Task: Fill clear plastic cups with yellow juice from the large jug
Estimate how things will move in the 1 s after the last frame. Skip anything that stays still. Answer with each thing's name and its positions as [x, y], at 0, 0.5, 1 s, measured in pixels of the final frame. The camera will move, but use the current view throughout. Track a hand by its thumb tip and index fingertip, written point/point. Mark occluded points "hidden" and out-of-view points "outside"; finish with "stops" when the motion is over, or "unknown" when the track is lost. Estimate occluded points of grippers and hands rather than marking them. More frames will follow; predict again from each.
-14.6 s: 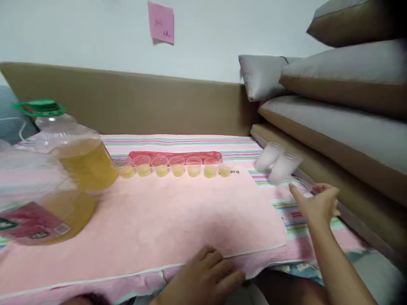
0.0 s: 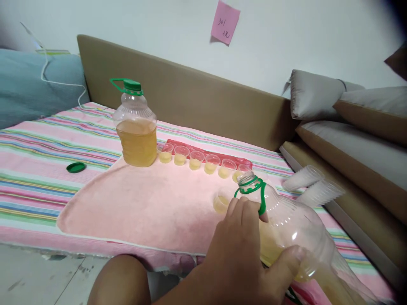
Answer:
large juice jug with pink label: [296, 241] [210, 203] [84, 146]

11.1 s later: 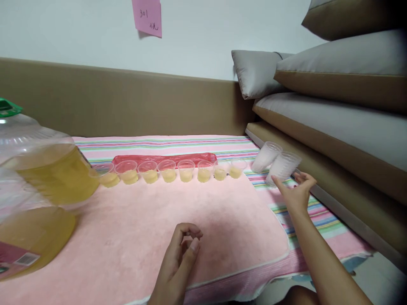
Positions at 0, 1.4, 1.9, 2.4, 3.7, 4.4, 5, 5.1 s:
stack of clear plastic cups: [283, 169] [271, 165] [187, 206] [182, 214] [224, 185] [267, 178] [284, 175] [285, 174]
clear plastic cup: hidden hidden hidden hidden [145, 206] [169, 216] stops
left hand: [195, 234]/[198, 236] [189, 230]/[191, 227] [175, 228]/[152, 198] [183, 233]/[158, 201] [140, 213]/[103, 199] [171, 222]/[158, 199] [175, 223]/[164, 201] [175, 223]/[164, 201]
right hand: [272, 177]/[300, 175] [257, 183]/[292, 169] [206, 216]/[207, 204] [205, 221]/[201, 216] [228, 199]/[245, 181] unknown

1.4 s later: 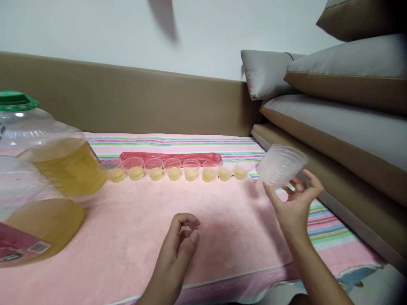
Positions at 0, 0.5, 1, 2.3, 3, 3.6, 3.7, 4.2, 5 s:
stack of clear plastic cups: [280, 167] [196, 204] [190, 212] [233, 185] [274, 180] [291, 178] [292, 177] [288, 179] [288, 179]
clear plastic cup: hidden hidden hidden [153, 202] [174, 213] [177, 212] [176, 212] [175, 214] [179, 214]
left hand: [194, 228]/[195, 225] [181, 226]/[160, 194] [189, 231]/[165, 197] [147, 209]/[113, 193] [176, 219]/[164, 196] [180, 220]/[169, 198] [180, 220]/[169, 198] [179, 220]/[168, 197] [135, 207]/[133, 198]
right hand: [264, 185]/[301, 172] [211, 215]/[215, 203] [210, 220]/[208, 215] [234, 200]/[253, 183] unknown

